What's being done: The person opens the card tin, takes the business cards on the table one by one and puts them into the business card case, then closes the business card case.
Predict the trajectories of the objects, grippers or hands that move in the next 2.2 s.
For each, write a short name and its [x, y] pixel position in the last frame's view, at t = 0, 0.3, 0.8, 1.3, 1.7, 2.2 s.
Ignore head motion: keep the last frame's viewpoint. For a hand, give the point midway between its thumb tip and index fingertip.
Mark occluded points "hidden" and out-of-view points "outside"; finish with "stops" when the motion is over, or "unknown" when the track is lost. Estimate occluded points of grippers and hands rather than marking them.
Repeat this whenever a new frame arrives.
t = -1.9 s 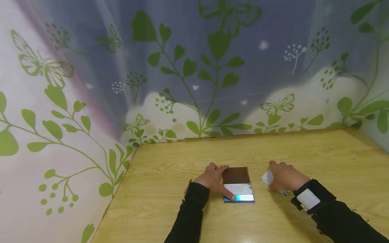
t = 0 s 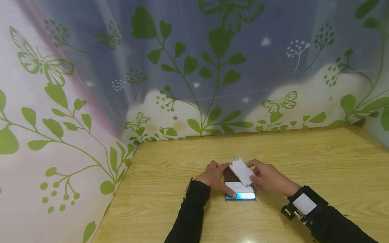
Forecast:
white business card: [242, 171] [241, 179] [240, 182] [239, 186] stops
right hand: [246, 170] [245, 174] [243, 176] [240, 179] [240, 181] [239, 183]

